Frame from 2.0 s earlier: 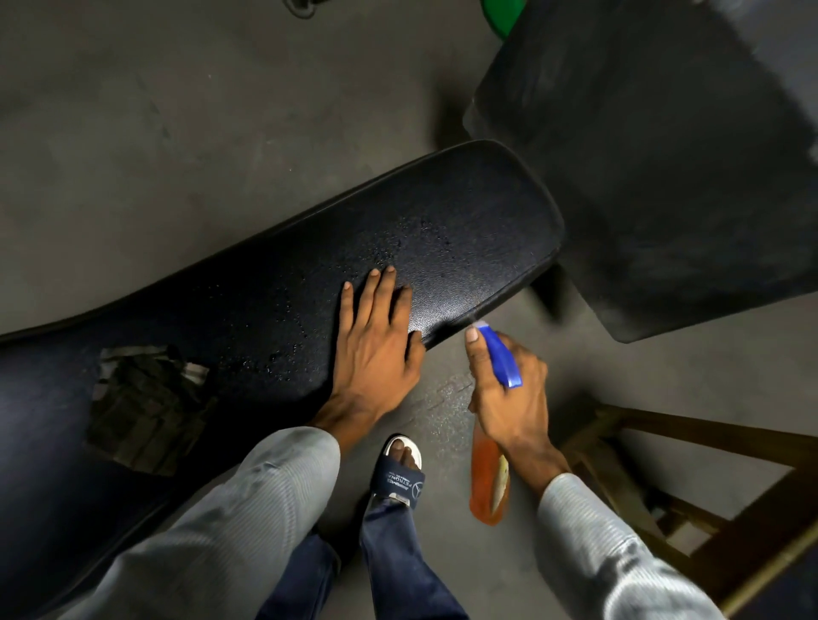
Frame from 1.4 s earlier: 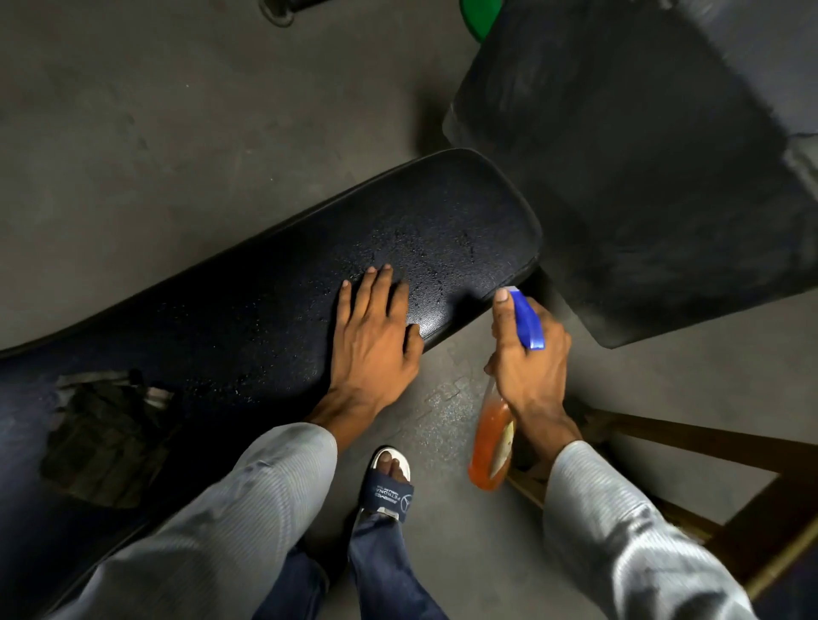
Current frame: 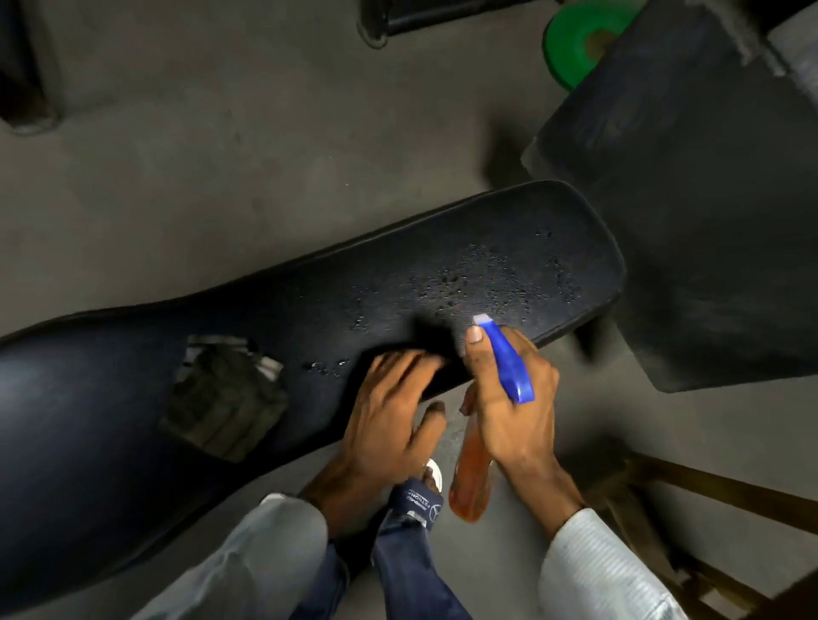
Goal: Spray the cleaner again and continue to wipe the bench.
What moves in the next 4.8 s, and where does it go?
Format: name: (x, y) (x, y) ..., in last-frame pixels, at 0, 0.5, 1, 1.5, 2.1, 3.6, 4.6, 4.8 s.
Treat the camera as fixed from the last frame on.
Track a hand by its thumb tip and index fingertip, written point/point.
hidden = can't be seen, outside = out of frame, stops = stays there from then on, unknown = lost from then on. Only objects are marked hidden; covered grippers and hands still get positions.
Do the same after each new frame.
orange spray bottle with blue nozzle: (483, 422) (174, 381) outside outside outside stops
folded camouflage cloth: (226, 398) (226, 398) (226, 398) (226, 398) (226, 398) (327, 355) (449, 280) (441, 333)
left hand: (439, 397)/(436, 360) (195, 457)/(206, 399) outside outside (20, 517)/outside (257, 352)/(245, 317) (339, 341)/(331, 300) (359, 337)/(348, 301)
right hand: (479, 330)/(480, 370) outside/(7, 406) outside outside (71, 446)/(57, 429) (292, 381)/(301, 333) (425, 289)/(437, 252) (412, 343)/(432, 301)

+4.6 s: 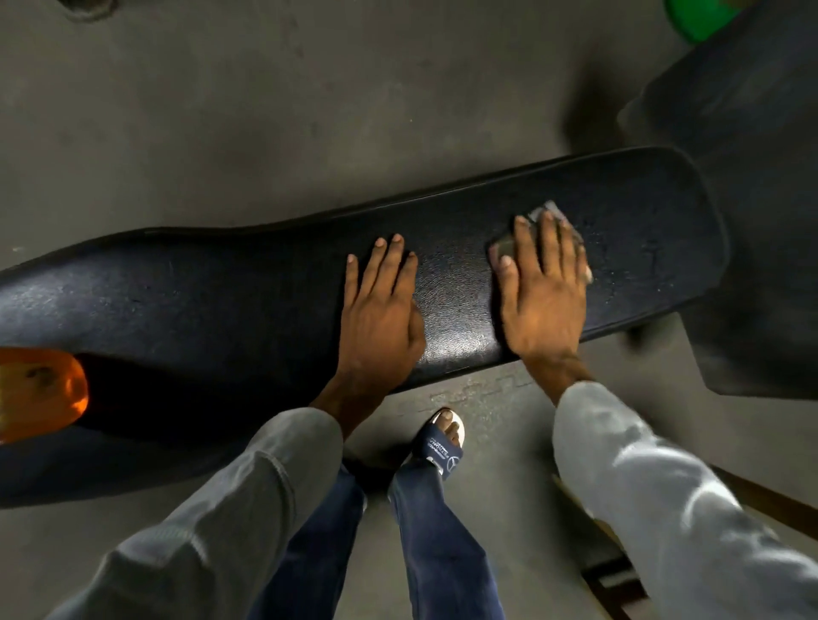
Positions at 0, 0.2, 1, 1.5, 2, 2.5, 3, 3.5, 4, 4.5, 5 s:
folded camouflage cloth: (539, 249) (525, 304) (583, 265) (634, 253) (693, 221) (682, 177) (640, 157) (604, 169) (581, 199) (554, 229) (437, 278)
left hand: (414, 298)/(408, 252) (432, 295)/(423, 255) (454, 290)/(449, 248) (536, 274)/(533, 228) (545, 268)/(540, 225) (548, 252)/(535, 201) (521, 245)/(500, 195) (486, 245)/(467, 196) (448, 252)/(430, 208) (415, 269)/(391, 231) (446, 316)/(442, 264)
right hand: (510, 255)/(528, 215) (487, 310)/(513, 268) (536, 278)/(560, 238) (571, 272)/(591, 230) (624, 244)/(645, 206) (616, 201)/(635, 165) (583, 165)/(591, 142) (551, 170)/(566, 151) (533, 188)/(566, 162) (517, 216)/(551, 187) (549, 267)/(570, 231)

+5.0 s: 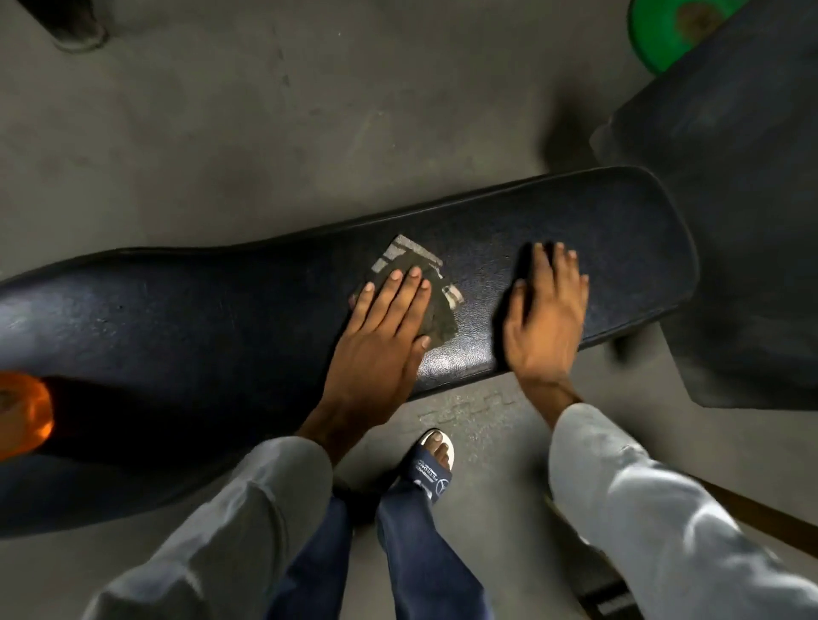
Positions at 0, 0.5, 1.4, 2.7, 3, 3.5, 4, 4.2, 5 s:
folded camouflage cloth: (409, 291) (411, 270) (391, 249) (535, 210) (632, 210) (566, 275) (623, 265) (486, 276) (291, 311)
left hand: (425, 332)/(420, 280) (434, 312)/(431, 258) (418, 269)/(403, 226) (538, 250)/(551, 207) (630, 252)/(653, 216) (468, 278)/(469, 233) (415, 311)/(394, 263) (399, 302)/(380, 259) (220, 353)/(229, 356)
right hand: (525, 281)/(544, 246) (530, 280)/(555, 245) (540, 273)/(559, 245) (615, 268)/(631, 243) (651, 275)/(651, 259) (530, 272)/(555, 238) (613, 248)/(641, 228) (454, 276)/(479, 239) (255, 327)/(267, 282)

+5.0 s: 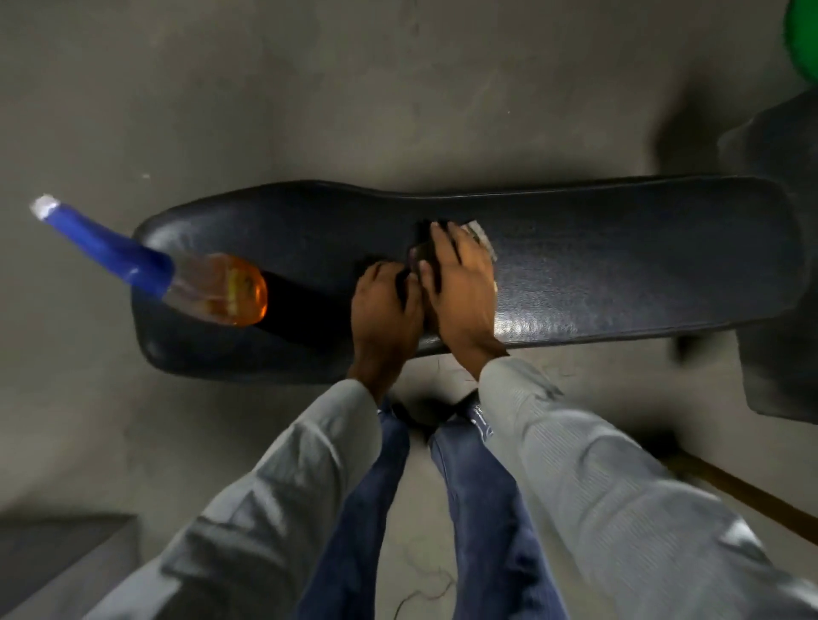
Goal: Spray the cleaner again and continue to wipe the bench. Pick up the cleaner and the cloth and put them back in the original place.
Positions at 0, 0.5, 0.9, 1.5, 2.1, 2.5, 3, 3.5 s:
orange spray bottle with blue nozzle: (179, 279) (179, 279) (179, 279) (268, 257) (515, 300) outside outside outside
folded camouflage cloth: (458, 256) (452, 268) (448, 270) (419, 280) (628, 377) outside outside outside
left hand: (411, 278)/(408, 281) (308, 330)/(301, 349) (249, 281)/(180, 302) (233, 236)/(230, 269) (603, 345)/(541, 347) outside outside outside
right hand: (429, 263)/(441, 229) (426, 294)/(486, 291) (432, 276)/(459, 310) (403, 281)/(425, 288) (617, 385)/(631, 375) outside outside outside

